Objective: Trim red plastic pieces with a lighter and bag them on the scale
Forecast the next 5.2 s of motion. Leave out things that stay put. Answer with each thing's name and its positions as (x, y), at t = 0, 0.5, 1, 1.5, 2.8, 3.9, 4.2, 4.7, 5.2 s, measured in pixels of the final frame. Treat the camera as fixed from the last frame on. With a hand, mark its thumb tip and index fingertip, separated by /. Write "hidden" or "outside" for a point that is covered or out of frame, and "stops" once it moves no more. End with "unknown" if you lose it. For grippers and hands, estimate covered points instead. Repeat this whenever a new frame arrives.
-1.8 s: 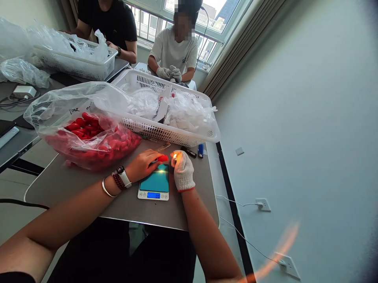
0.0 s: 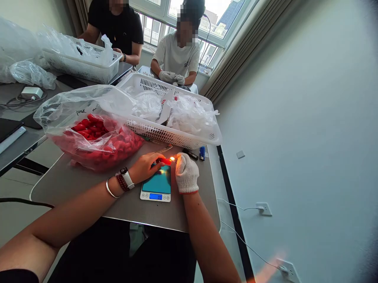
right hand: (176, 160)/(175, 157) (179, 158)/(174, 157) (180, 159)/(174, 158) (178, 160)/(174, 159) (184, 160)/(178, 158) (179, 160)/(177, 152) stops

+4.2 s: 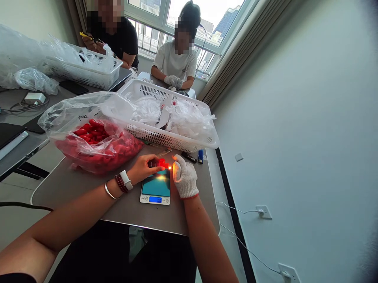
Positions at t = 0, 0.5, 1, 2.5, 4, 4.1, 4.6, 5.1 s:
red plastic piece: (162, 164) (162, 164) (164, 165) (158, 158) (158, 160) (158, 162) (153, 156) (153, 161)
translucent green lighter: (174, 169) (175, 168) (175, 168) hidden hidden hidden (186, 168) (186, 168)
left hand: (165, 167)/(161, 165) (166, 169)/(161, 166) (166, 168)/(161, 165) (161, 162)/(160, 159) (160, 160)/(154, 169) (159, 159)/(152, 168) (155, 157)/(153, 162) (155, 156)/(150, 166)
right hand: (176, 163)/(174, 157) (179, 162)/(177, 156) (178, 162)/(175, 157) (166, 168)/(163, 164) (160, 168)/(159, 166) (159, 166)/(159, 165) (158, 159)/(155, 161) (155, 166)/(154, 164)

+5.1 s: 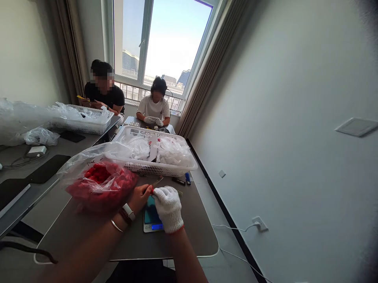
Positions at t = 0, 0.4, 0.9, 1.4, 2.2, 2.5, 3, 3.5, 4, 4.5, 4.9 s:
left hand: (152, 185)/(149, 195) (155, 188)/(156, 191) (152, 185)/(153, 190) (154, 188)/(156, 191) (152, 185)/(151, 193) (154, 186)/(156, 188) (151, 184)/(150, 192) (153, 185)/(156, 187) (152, 184)/(154, 187) (155, 186)/(155, 188) (156, 187)/(157, 193)
right hand: (154, 194)/(153, 192) (158, 190)/(156, 190) (154, 192)/(153, 191) (159, 189)/(160, 185) (156, 189)/(156, 187) (155, 188)/(153, 189) (154, 191)/(151, 190) (156, 189)/(153, 187) (159, 187)/(157, 188) (159, 189)/(155, 187) (159, 192)/(155, 191)

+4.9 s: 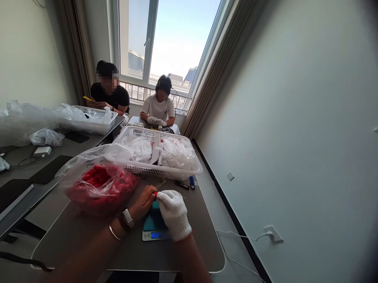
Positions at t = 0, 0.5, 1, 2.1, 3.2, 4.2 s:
red plastic piece: (155, 195) hidden hidden (150, 187) (150, 190) (153, 200)
small white bag: hidden hidden hidden hidden (158, 148) (170, 204)
left hand: (155, 193)/(157, 198) (155, 192)/(154, 202) (155, 193)/(155, 203) (149, 185)/(151, 191) (149, 191)/(153, 188) (159, 199)/(161, 183)
right hand: (159, 198)/(155, 197) (157, 200)/(154, 199) (157, 201)/(155, 200) (154, 169)/(153, 168) (166, 145)/(165, 147) (189, 210)/(182, 209)

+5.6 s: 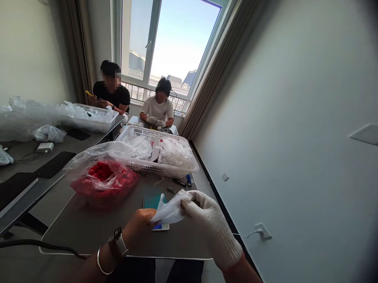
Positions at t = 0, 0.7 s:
small white bag: (171, 209) (188, 135)
left hand: (160, 218)/(157, 226) (147, 176)/(153, 174)
right hand: (183, 196)/(181, 202) (199, 115)/(199, 118)

